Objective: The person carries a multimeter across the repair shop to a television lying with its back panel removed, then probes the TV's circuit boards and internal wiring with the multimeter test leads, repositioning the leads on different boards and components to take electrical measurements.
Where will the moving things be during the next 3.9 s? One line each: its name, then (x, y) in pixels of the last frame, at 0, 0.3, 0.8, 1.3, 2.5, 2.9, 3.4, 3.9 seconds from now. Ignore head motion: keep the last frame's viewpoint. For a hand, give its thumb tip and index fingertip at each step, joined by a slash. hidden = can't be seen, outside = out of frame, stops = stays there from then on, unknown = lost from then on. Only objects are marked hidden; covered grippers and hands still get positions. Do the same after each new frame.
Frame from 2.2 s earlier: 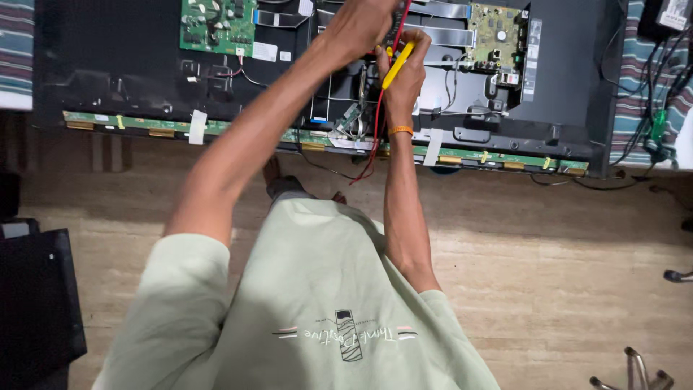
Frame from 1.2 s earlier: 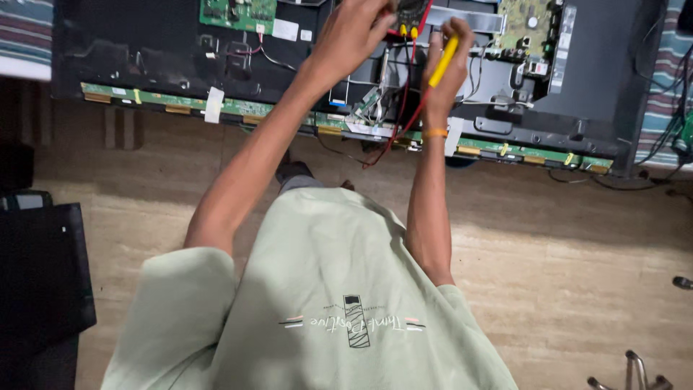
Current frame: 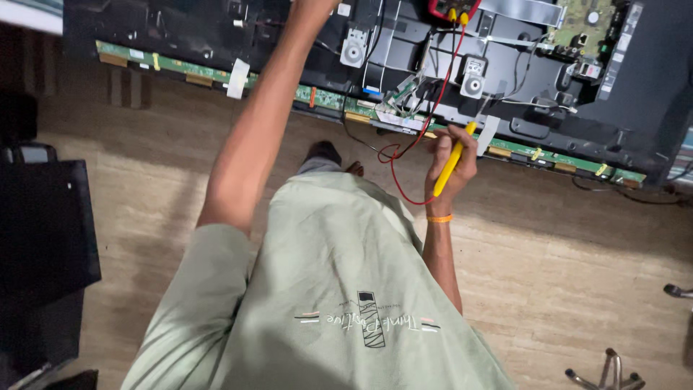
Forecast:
yellow test probe with red lead: (453, 160) (464, 177) (394, 107) (402, 76) (388, 79) (394, 78) (404, 89) (428, 162)
yellow test probe with black lead: hidden hidden (310, 96) (373, 62) (317, 74) (313, 63) (358, 59) (328, 72)
white ribbon cable with blue tip: (375, 74) (375, 74) (375, 74) (388, 42) (376, 54) (379, 56) (383, 69) hidden
right hand: (448, 138)/(452, 130) (461, 151)/(465, 144) (380, 91)/(394, 85) (395, 69)/(409, 60) (372, 65)/(389, 57) (374, 69)/(394, 58) (389, 70)/(407, 60) (423, 147)/(427, 126)

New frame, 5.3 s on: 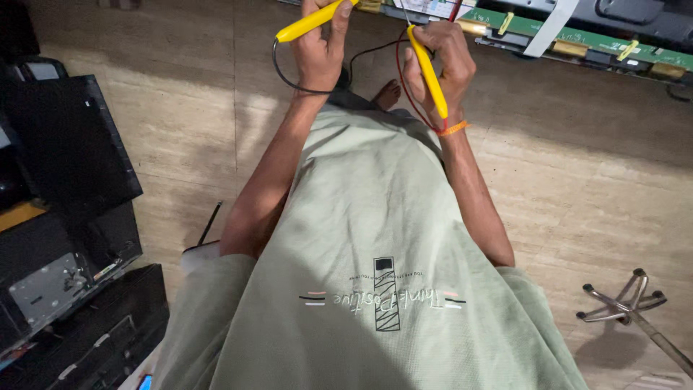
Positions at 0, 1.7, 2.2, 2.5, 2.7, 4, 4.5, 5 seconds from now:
yellow test probe with red lead: (428, 74) (430, 55) (457, 84) (473, 90) (449, 12) outside outside (438, 3)
yellow test probe with black lead: (314, 21) (319, 6) hidden hidden hidden outside outside outside
left hand: (346, 8)/(339, 5) outside unknown
right hand: (412, 48)/(419, 35) (410, 32)/(416, 19) (441, 57)/(447, 47) (458, 54)/(463, 43) outside outside outside outside

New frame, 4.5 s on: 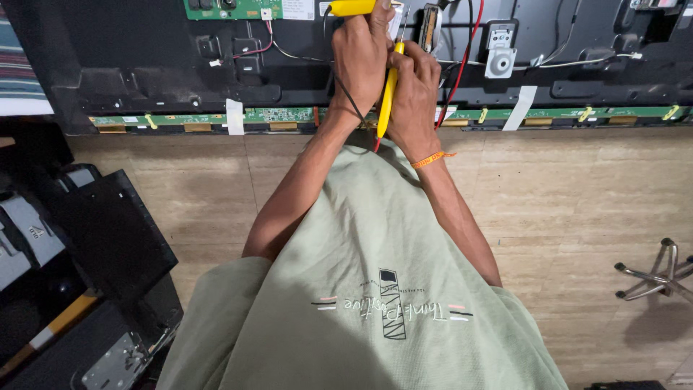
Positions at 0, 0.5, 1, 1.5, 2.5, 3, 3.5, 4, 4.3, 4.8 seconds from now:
yellow test probe with red lead: (389, 92) (427, 111) (649, 54) (608, 33) stops
yellow test probe with black lead: (356, 8) (359, 12) (330, 26) (298, 40) (290, 42) (286, 44) (283, 45) (284, 46) (283, 48) (295, 54)
white ribbon cable with blue tip: (395, 22) (390, 30) (370, 35) (347, 40) (344, 41) (341, 42) (338, 45) (339, 45) (338, 46) (343, 43)
left hand: (386, 4)/(385, 16) (384, 4)/(376, 2) (359, 12)/(350, 19) (329, 19)/(318, 26) (324, 19)/(311, 28) (320, 21)/(307, 30) (316, 22)/(304, 32) (317, 22)/(305, 31) (315, 23)/(303, 32) (323, 32)/(313, 35)
right hand: (383, 77)/(393, 55) (407, 96)/(418, 73) (646, 20)/(659, 9) (595, 4)/outside stops

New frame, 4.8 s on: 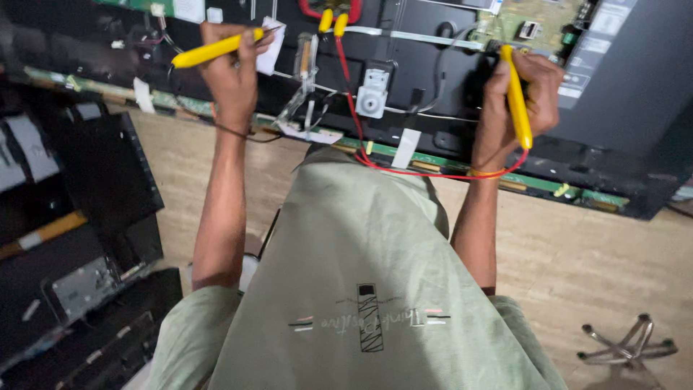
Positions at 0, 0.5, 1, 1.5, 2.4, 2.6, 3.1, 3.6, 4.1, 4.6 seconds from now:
yellow test probe with red lead: (516, 97) (520, 95) (521, 94) (523, 93) (521, 94) (522, 95) (522, 97) (525, 91) (531, 88) (517, 97)
yellow test probe with black lead: (217, 49) (217, 38) (216, 34) (215, 30) (213, 29) (211, 30) (209, 32) (214, 25) (195, 28) (421, 106)
left hand: (247, 34)/(241, 34) (245, 25)/(246, 25) (248, 22)/(250, 23) (247, 19)/(264, 21) (245, 19)/(261, 22) (243, 18)/(254, 18) (241, 19)/(241, 22) (246, 12)/(254, 15) (224, 11)/(244, 8) (418, 101)/(437, 82)
right hand: (506, 64)/(513, 57) (512, 61)/(520, 54) (516, 63)/(522, 54) (519, 60)/(524, 53) (517, 60)/(523, 53) (515, 61)/(521, 57) (512, 64)/(521, 58) (516, 55)/(525, 49) (527, 45)/(535, 38) (519, 68)/(550, 43)

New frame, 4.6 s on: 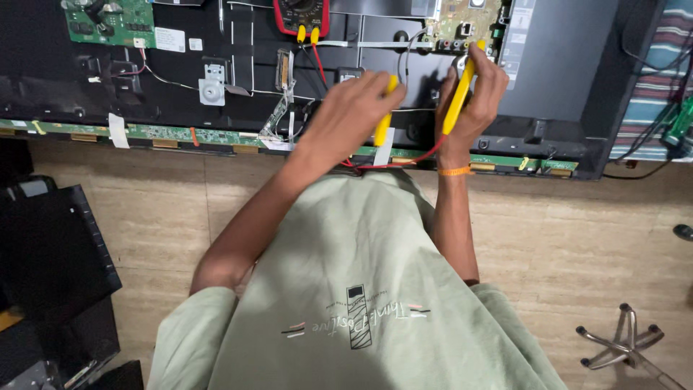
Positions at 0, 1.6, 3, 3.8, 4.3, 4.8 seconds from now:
yellow test probe with red lead: (462, 89) (478, 127) stops
yellow test probe with black lead: (386, 110) (407, 138) stops
long silver-white ribbon cable: hidden (421, 10) outside (374, 25) (375, 62) (373, 67)
left hand: (381, 109)/(395, 89) (439, 7)/outside outside (386, 54)/(388, 35) (370, 78)/(375, 58) (368, 90)/(374, 66)
right hand: (457, 73)/(476, 48) (441, 24)/outside (427, 7)/outside (409, 53)/(404, 40) (433, 117)/(427, 105) (406, 149)/(418, 131)

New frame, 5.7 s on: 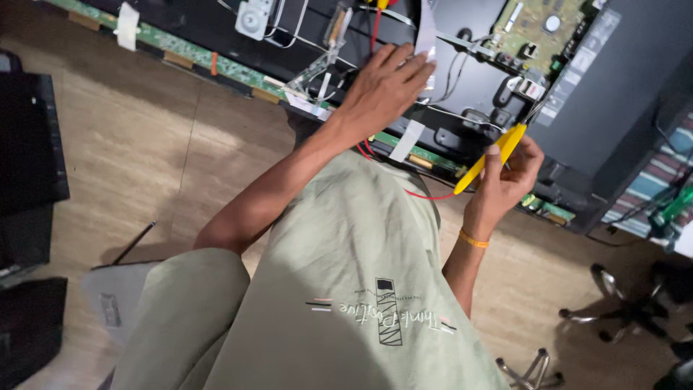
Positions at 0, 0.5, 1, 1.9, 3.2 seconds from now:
yellow test probe with red lead: (491, 158) (392, 126) (380, 111) (271, 80) (279, 18)
yellow test probe with black lead: (429, 101) (428, 78) (440, 65) (440, 72) (443, 74)
white ribbon cable with blue tip: (289, 18) (289, 18) (289, 18) (312, 2) hidden
long silver-white ribbon cable: (426, 38) (426, 21) (426, 25) (428, 35) (430, 38)
left hand: (419, 92)/(428, 61) (413, 91)/(431, 52) (420, 74)/(421, 42) (298, 31)/outside outside/(302, 0)
right hand: (493, 143)/(514, 137) (415, 88)/(430, 84) (434, 72)/(442, 66) (434, 73)/(445, 74) (437, 77)/(447, 80)

